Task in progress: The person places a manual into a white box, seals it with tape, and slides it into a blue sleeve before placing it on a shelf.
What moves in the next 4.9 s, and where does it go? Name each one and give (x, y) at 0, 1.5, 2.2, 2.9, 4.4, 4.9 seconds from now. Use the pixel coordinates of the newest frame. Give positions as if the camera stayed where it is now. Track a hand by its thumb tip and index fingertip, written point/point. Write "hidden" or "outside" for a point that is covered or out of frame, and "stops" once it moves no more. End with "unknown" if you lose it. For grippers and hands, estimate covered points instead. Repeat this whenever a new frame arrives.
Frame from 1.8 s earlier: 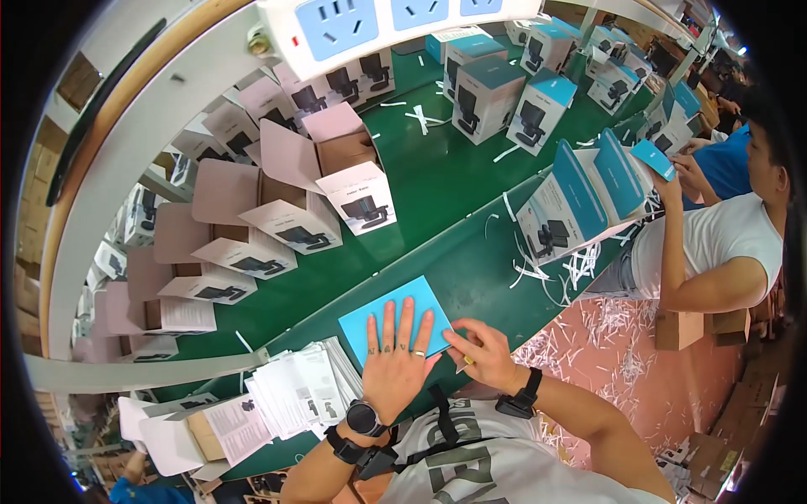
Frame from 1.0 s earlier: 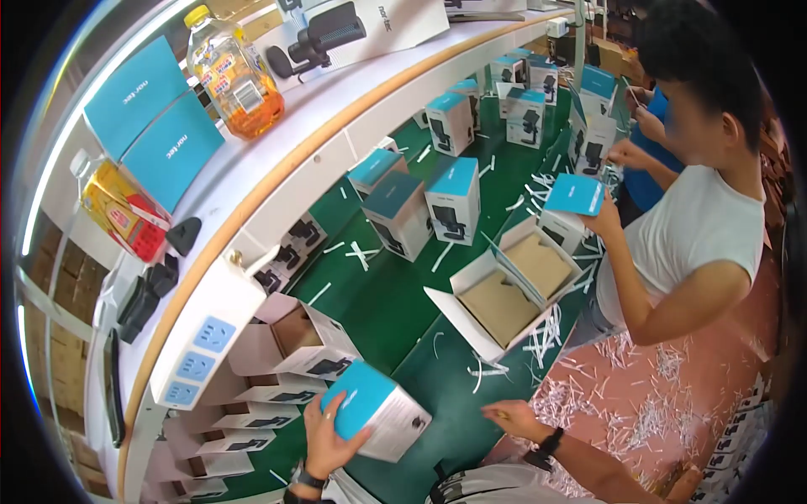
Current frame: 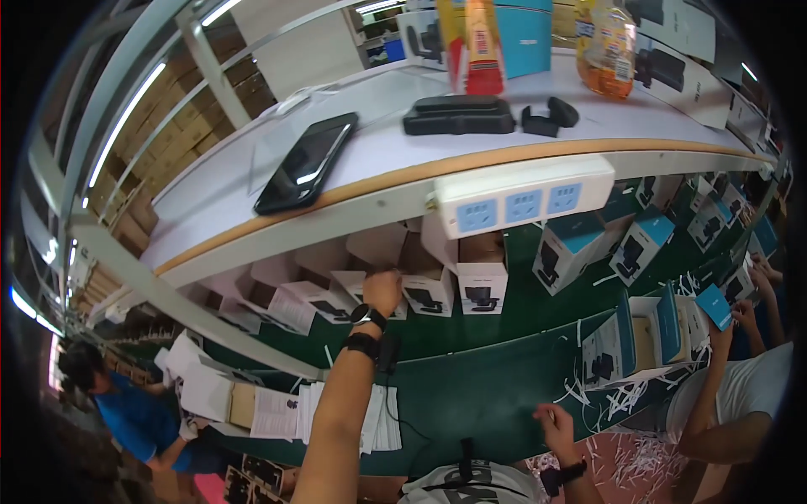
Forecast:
white product box with blue lid: (425, 280) (425, 280) (425, 280) (436, 387) (429, 378) (415, 386)
folded white paper manual: hidden (322, 413) (394, 404) hidden hidden hidden
small yellow hand tool: hidden (544, 438) (531, 437) (500, 389) hidden hidden
left hand: (399, 288)/(398, 276) (308, 421)/(316, 414) (401, 419)/(384, 411) (448, 425)/(420, 383) (464, 426)/(459, 393) (452, 434)/(460, 414)
right hand: (541, 415)/(538, 410) (532, 443)/(532, 431) (514, 442)/(512, 430) (491, 389)/(496, 377) (540, 430)/(541, 420) (426, 379)/(424, 376)

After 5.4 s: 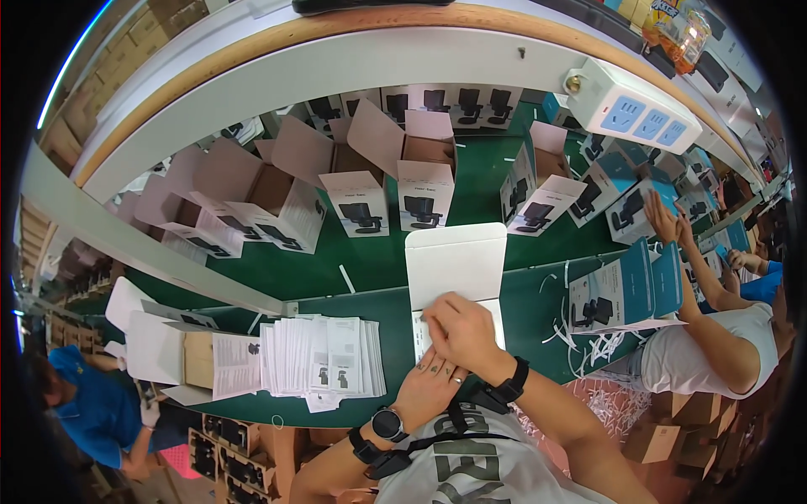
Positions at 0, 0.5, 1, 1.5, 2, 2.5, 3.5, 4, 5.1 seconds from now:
white product box with blue lid: (456, 328) (462, 331) (455, 337) (446, 343) (439, 343) (448, 339) (451, 314) (497, 302) (576, 199)
white product box with blue lid: (356, 195) (356, 195) (356, 195) (356, 195) (356, 195) (356, 195) (356, 195) (356, 195) (434, 177)
small yellow hand tool: hidden (536, 319) (525, 342) (482, 354) (434, 365) (603, 327) (478, 375) hidden hidden
left hand: (453, 384)/(465, 363) (458, 375)/(472, 351) (460, 375)/(460, 344) (440, 375)/(438, 353) (438, 377)/(431, 347) (433, 378)/(406, 327) (459, 364)/(463, 318) (456, 352)/(462, 295) (476, 174)/(481, 155)
right hand: (428, 326)/(428, 320) (519, 333)/(521, 316) (511, 329)/(492, 317) (408, 353)/(394, 340) (421, 386)/(413, 365) (559, 339)/(566, 323) (465, 368)/(467, 348) (484, 352)/(486, 337) (534, 392)/(533, 388)

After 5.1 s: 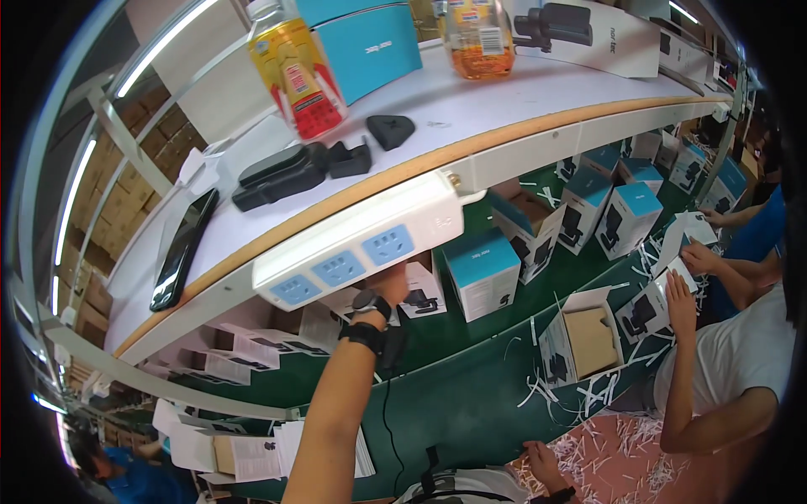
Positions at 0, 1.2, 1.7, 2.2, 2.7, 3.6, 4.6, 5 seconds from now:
white product box with blue lid: (357, 300) (393, 422) (393, 422) (393, 422) (395, 412) (395, 413) (394, 424) (399, 422)
folded white paper manual: hidden (329, 431) (275, 463) (360, 439) hidden hidden hidden hidden
small yellow hand tool: hidden (524, 459) (505, 446) (481, 430) (452, 408) (442, 403) (394, 417) (376, 422)
left hand: (407, 277)/(409, 258) (337, 445)/(335, 446) (285, 461)/(276, 450) (367, 447)/(342, 434) (420, 447)/(389, 410) (431, 444)/(414, 409) (421, 458)/(421, 437) (421, 462)/(425, 443)
right hand: (524, 453)/(525, 448) (510, 462)/(515, 448) (516, 458)/(516, 453) (501, 457)/(499, 453) (437, 415)/(444, 402) (430, 407)/(439, 399) (378, 412)/(375, 407) (378, 427)/(373, 418)

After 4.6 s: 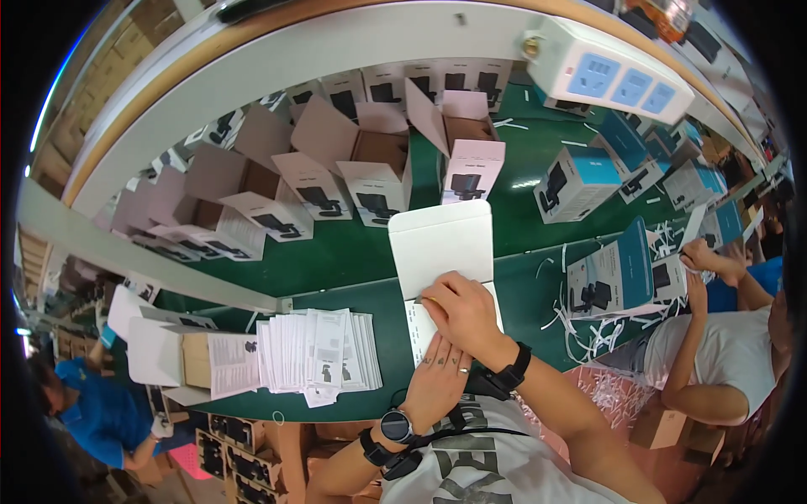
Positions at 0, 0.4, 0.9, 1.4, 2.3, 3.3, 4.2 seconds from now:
white product box with blue lid: (451, 324) (455, 322) (454, 316) (450, 333) (462, 331) (456, 319) (449, 295)
small yellow hand tool: (449, 316) (424, 320) (545, 265) (450, 336) (579, 342) (503, 371) (512, 342)
left hand: (461, 372)/(465, 345) (456, 378)/(463, 353) (454, 367)/(469, 332) (447, 373)/(446, 338) (440, 368)/(428, 319) (475, 364)/(488, 321) (475, 339)/(473, 268)
right hand: (428, 308)/(427, 299) (424, 328)/(422, 315) (530, 272)/(524, 253) (441, 349)/(437, 332) (549, 358)/(556, 321) (494, 363)/(492, 347) (493, 338)/(491, 323)

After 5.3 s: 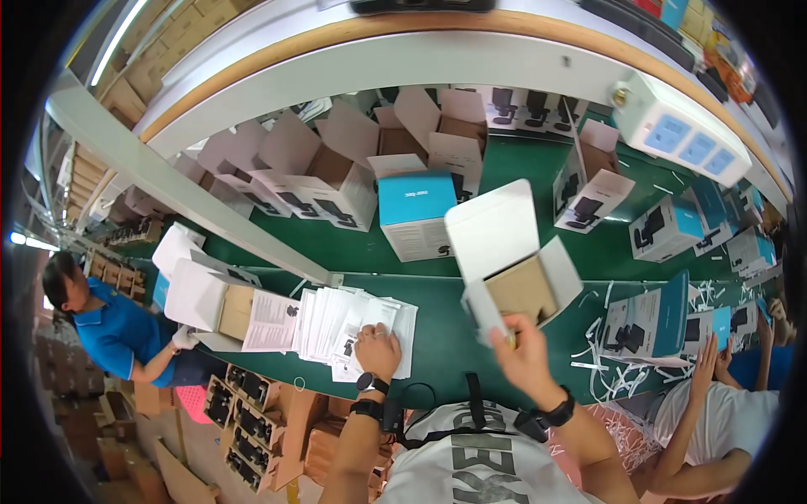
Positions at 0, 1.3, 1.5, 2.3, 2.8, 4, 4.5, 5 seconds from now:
white product box with blue lid: (520, 290) (506, 307) (501, 312) (479, 327) (483, 325) (485, 319) stops
folded white paper manual: (366, 330) (474, 327) (463, 339) hidden hidden hidden hidden hidden
small yellow hand tool: hidden (564, 315) (558, 320) (530, 345) (533, 347) hidden hidden (466, 314)
left hand: (390, 335)/(378, 328) (485, 335)/(477, 292) (467, 357)/(441, 310) (449, 360)/(430, 338) (457, 357)/(440, 323) (490, 368)/(498, 327) (482, 372)/(493, 346) (479, 372)/(491, 351)
right hand: (488, 333)/(495, 324) (549, 314)/(546, 308) (542, 309)/(543, 302) (503, 351)/(524, 329) (505, 348)/(526, 326) (555, 390)/(562, 379) (469, 306)/(470, 298) (462, 321)/(463, 310)

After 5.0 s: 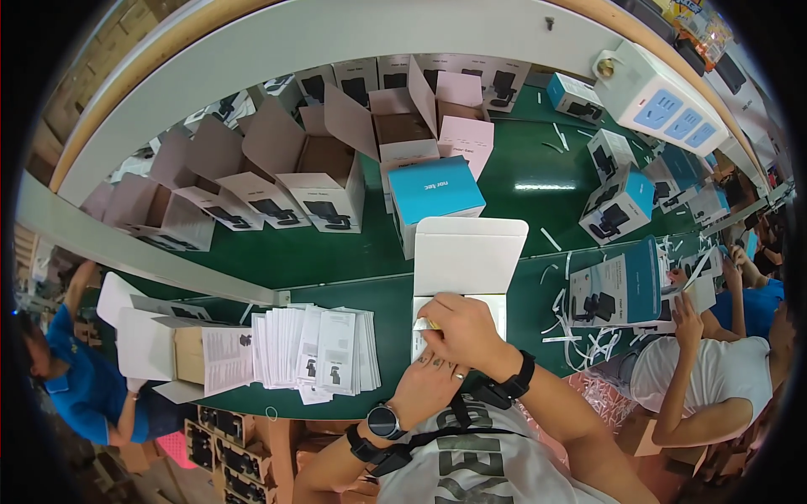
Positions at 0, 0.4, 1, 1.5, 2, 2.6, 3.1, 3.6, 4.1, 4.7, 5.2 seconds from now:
white product box with blue lid: (435, 198) (435, 198) (435, 198) (435, 198) (435, 198) (435, 198) (435, 198) (435, 198) (552, 211) (591, 193) (591, 193)
white product box with blue lid: (459, 328) (457, 321) (452, 343) (447, 346) (478, 331) (480, 318) (474, 306) (442, 219) (381, 188) (401, 206) (401, 206)
white product box with blue lid: (406, 139) (406, 139) (406, 139) (406, 139) (406, 139) (406, 139) (406, 139) hidden hidden (486, 174) (495, 301)
small yellow hand tool: (431, 325) (553, 308) (495, 327) (432, 343) (551, 370) (503, 368) (496, 366) (544, 239) hidden hidden hidden
left hand: (454, 380)/(463, 356) (441, 363)/(465, 335) (437, 371)/(439, 342) (436, 377)/(439, 349) (443, 367)/(418, 311) (436, 366)/(435, 327) (468, 359)/(475, 312) (387, 289)/(379, 220) (349, 239)/(320, 190) (439, 160)/(430, 151) (371, 327)/(379, 304)
right hand: (429, 333)/(428, 321) (546, 311)/(545, 286) (439, 353)/(431, 341) (425, 363)/(420, 353) (528, 376)/(533, 344) (485, 356)/(493, 335) (481, 361)/(480, 345) (523, 231)/(531, 221) (544, 199)/(542, 200) (548, 248)/(552, 247) (496, 319)/(514, 292)

